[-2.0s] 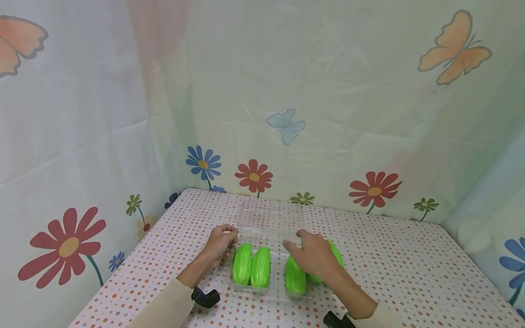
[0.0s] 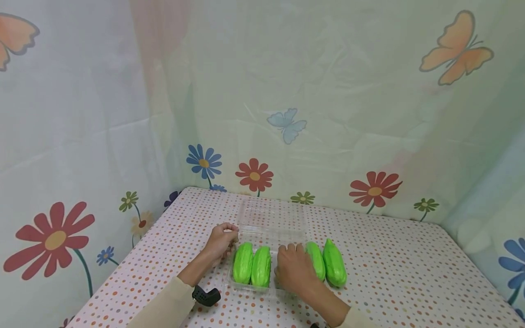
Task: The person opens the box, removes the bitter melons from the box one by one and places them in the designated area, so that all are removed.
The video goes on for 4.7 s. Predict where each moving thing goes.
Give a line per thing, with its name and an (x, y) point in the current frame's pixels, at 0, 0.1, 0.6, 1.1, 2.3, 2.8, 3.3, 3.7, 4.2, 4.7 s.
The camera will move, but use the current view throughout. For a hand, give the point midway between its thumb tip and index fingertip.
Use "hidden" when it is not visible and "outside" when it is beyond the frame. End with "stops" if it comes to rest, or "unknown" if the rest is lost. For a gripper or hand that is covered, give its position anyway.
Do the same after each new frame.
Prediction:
green bitter melon: (289, 268) (289, 267) (287, 263) (287, 255) (329, 237) (342, 241) (351, 246) (353, 255) (351, 262) (353, 264)
right hand: (294, 264) (294, 261) (290, 249) (292, 239) (339, 217) (353, 221) (361, 226) (366, 235) (362, 241) (363, 243)

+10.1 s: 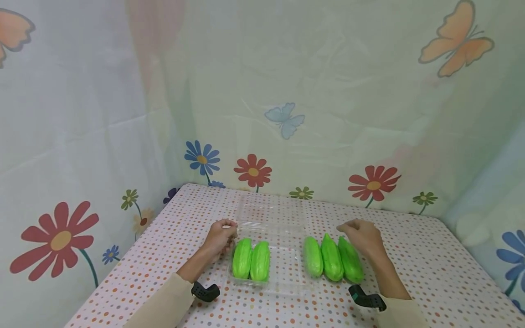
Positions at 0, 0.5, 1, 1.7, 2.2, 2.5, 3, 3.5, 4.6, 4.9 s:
right hand: (354, 225) (336, 220) (316, 220) (283, 233) (269, 240) (268, 247) (266, 250) (265, 252) (270, 250) (270, 246)

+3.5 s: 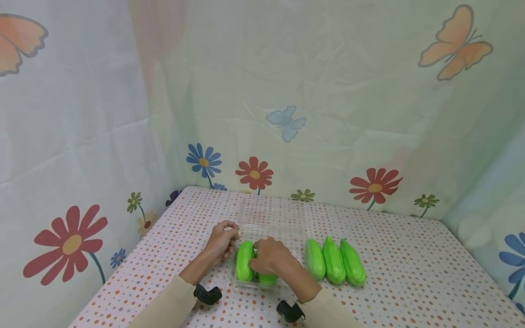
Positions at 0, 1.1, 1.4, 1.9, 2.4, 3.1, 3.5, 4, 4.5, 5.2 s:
green bitter melon: (266, 266) (270, 265) (271, 262) (270, 256) (273, 250) (282, 241) (289, 237) (305, 231) (320, 230) (343, 228)
right hand: (266, 254) (271, 252) (271, 248) (272, 241) (274, 235) (284, 225) (291, 222) (307, 216) (321, 214) (344, 213)

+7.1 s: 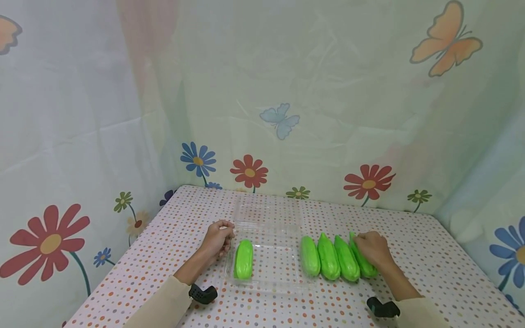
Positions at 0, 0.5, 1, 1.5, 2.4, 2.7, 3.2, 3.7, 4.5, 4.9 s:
right hand: (367, 243) (370, 240) (369, 241) (369, 238) (346, 225) (332, 224) (292, 232) (266, 240) (249, 248) (250, 251)

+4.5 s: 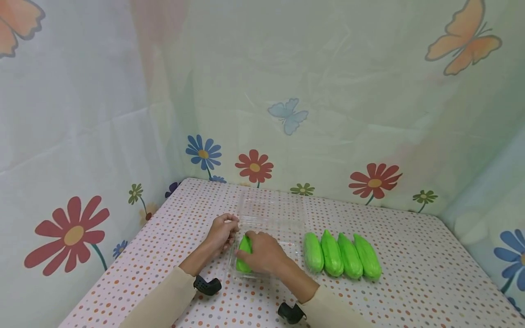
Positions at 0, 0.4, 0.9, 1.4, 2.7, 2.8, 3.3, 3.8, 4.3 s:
green bitter melon: (245, 254) (246, 254) (250, 252) (251, 252) (257, 251) (257, 252) (257, 250) (257, 246) (258, 241)
right hand: (253, 243) (254, 245) (257, 243) (255, 248) (258, 248) (258, 248) (259, 244) (258, 239) (260, 233)

